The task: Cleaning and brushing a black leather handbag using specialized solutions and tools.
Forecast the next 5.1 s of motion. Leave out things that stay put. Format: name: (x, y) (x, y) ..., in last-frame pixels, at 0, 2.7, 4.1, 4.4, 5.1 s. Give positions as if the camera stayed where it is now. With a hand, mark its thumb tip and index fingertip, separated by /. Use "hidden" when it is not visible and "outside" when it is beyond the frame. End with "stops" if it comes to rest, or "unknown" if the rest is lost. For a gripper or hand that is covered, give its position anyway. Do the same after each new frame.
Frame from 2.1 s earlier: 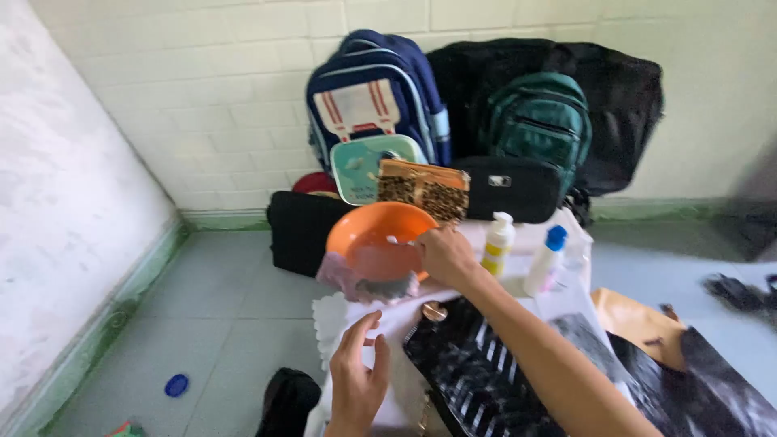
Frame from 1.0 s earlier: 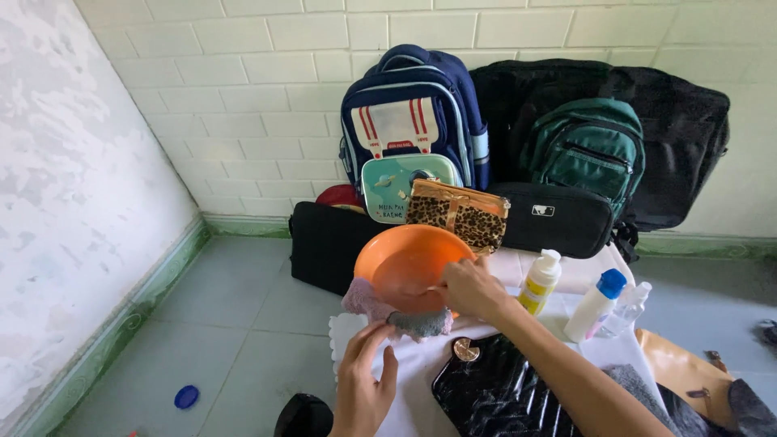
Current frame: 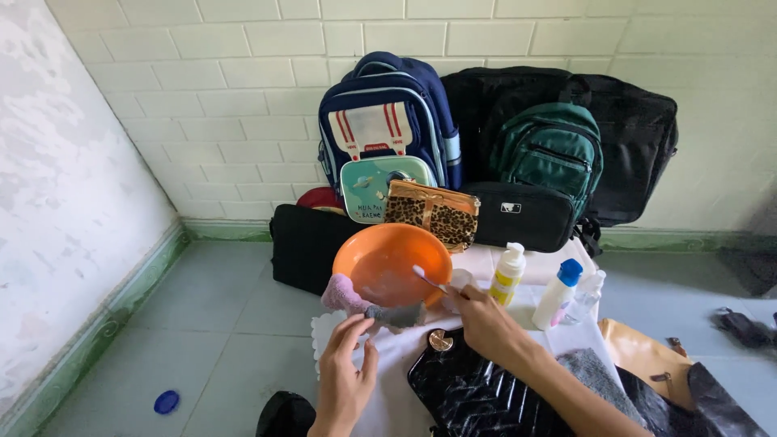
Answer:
purple and white toothbrush: (439, 286) (375, 393) stops
pink and gray cloth: (342, 294) (337, 297) (392, 279) (399, 279) (400, 274)
left hand: (371, 347)/(372, 322) (322, 280)/(316, 292) (399, 274)/(395, 280) (398, 284)/(394, 285) (406, 275)/(406, 264)

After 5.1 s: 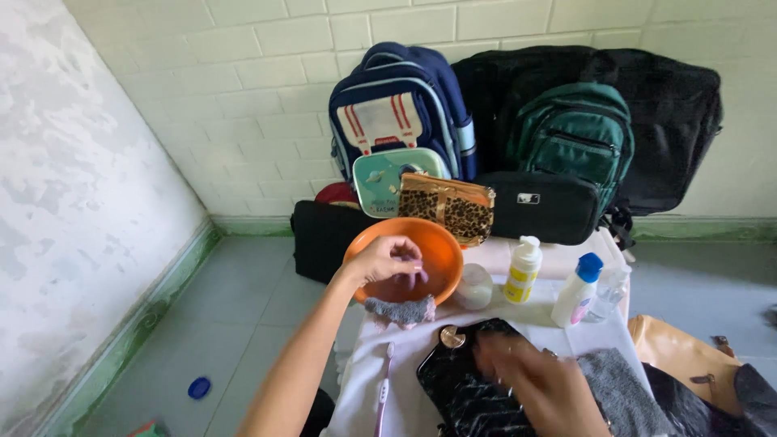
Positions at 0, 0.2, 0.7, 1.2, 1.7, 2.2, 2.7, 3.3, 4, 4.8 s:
pink and gray cloth: (409, 269) (407, 271) (398, 277) (398, 284) (399, 270) (400, 267) (394, 215) (391, 232) (397, 247) (392, 252)
left hand: (417, 270)/(418, 259) (405, 269)/(425, 249) (371, 272)/(383, 265) (376, 267)/(385, 262) (374, 272)/(385, 262) (375, 249)/(383, 249) (392, 209)/(394, 207) (385, 227)/(385, 221) (410, 260)/(402, 259) (402, 245)/(396, 251)
right hand: (483, 336)/(470, 326) (432, 270)/(424, 239) (421, 261)/(421, 261) (417, 254)/(423, 256) (407, 268)/(411, 262) (417, 249)/(414, 245) (401, 205)/(398, 201) (383, 259)/(392, 249) (401, 236)/(400, 233) (408, 245)/(401, 229)

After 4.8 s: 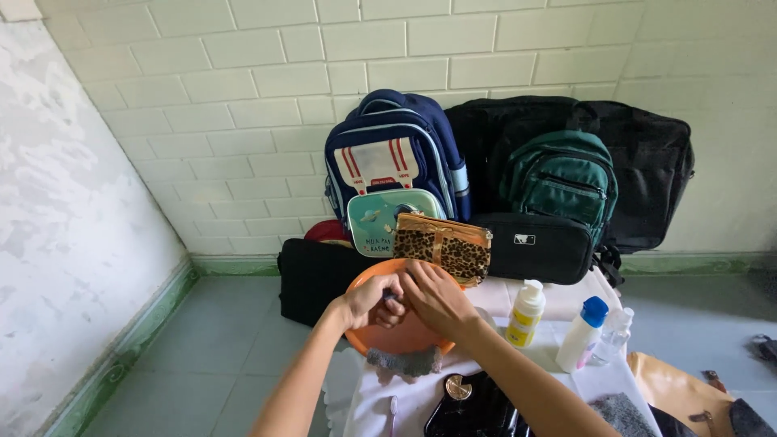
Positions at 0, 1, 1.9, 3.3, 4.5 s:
pink and gray cloth: (391, 297) (394, 282) (401, 297) (396, 300) (368, 241)
left hand: (401, 289)/(394, 296) (396, 290)/(387, 297) (386, 279)/(390, 287) (380, 315)/(372, 316) (361, 246)/(357, 242)
right hand: (407, 289)/(399, 273) (404, 291)/(393, 267) (403, 308)/(414, 311) (402, 294)/(409, 287) (412, 260)/(419, 263)

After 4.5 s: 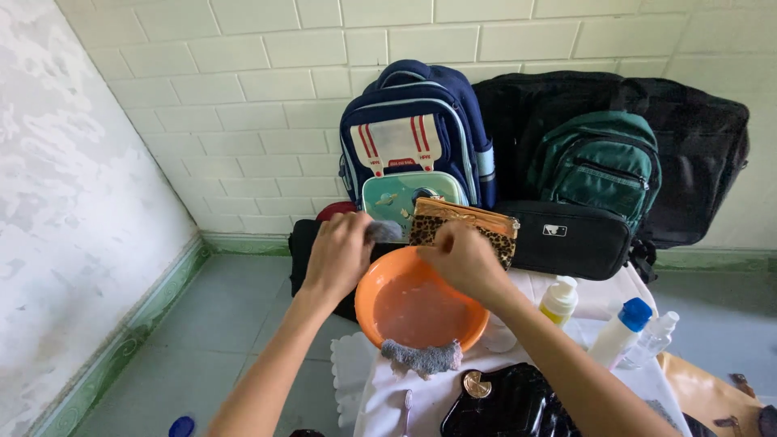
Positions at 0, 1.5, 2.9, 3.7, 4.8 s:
pink and gray cloth: (382, 231) outside outside outside outside
left hand: (374, 236)/(370, 231) outside outside outside outside
right hand: (430, 253)/(438, 257) outside outside outside outside

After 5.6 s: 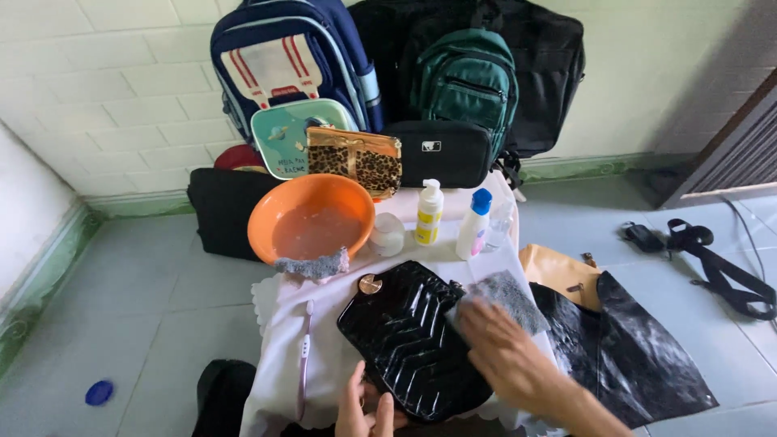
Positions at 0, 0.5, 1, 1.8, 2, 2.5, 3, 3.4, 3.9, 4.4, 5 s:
pink and gray cloth: (471, 312) (499, 360) (482, 317) (469, 313) (471, 312) (488, 296) (446, 315) (429, 328) (428, 328) (400, 379) (450, 318)
left hand: (387, 398)/(362, 369) (372, 386)/(350, 362) (374, 362)/(374, 368) (377, 360)/(371, 377) (378, 363)/(370, 381) (378, 362)/(374, 379) (377, 360)/(375, 378) (376, 364)/(372, 382) (376, 364)/(373, 383) (376, 365)/(374, 384) (367, 361)/(377, 388)
right hand: (472, 355)/(458, 313) (532, 341)/(510, 342) (470, 366)/(460, 330) (455, 347)/(450, 323) (444, 352)/(456, 317) (480, 326)/(478, 301) (451, 349)/(443, 312) (433, 360)/(422, 326) (433, 353)/(420, 322) (419, 413)/(397, 383) (425, 362)/(437, 318)

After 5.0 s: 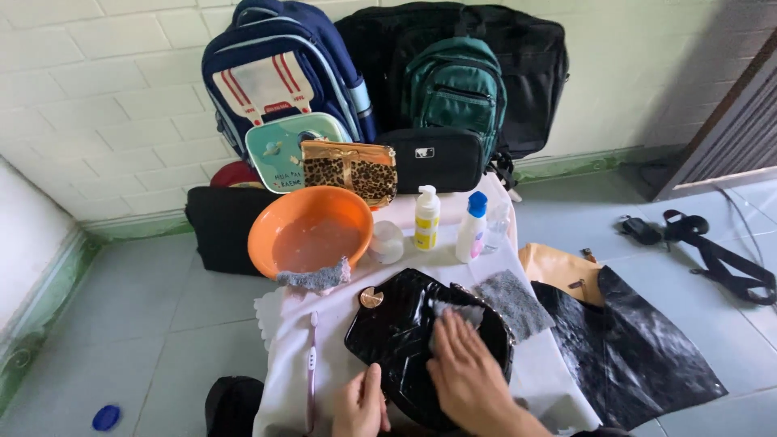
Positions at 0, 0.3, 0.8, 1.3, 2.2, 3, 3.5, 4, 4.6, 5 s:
pink and gray cloth: (454, 320) (403, 362) (419, 400) (507, 336) outside (469, 357) (425, 402) (430, 383) (436, 359) (407, 390)
black quilted leather handbag: (419, 345) (430, 341) (433, 337) (431, 349) (438, 350) (432, 342) stops
left hand: (374, 368)/(385, 394) (374, 377)/(374, 382) (374, 369)/(382, 381) (372, 369)/(382, 399) (374, 368)/(386, 384) outside/(374, 372) (421, 423)/(384, 371) (426, 428)/(387, 374) (412, 417)/(385, 373) (413, 426)/(392, 376)
right hand: (431, 365)/(440, 320) (392, 423)/(388, 370) outside/(416, 428) (531, 373)/(507, 341) outside (464, 408)/(455, 355) outside/(414, 410) unknown

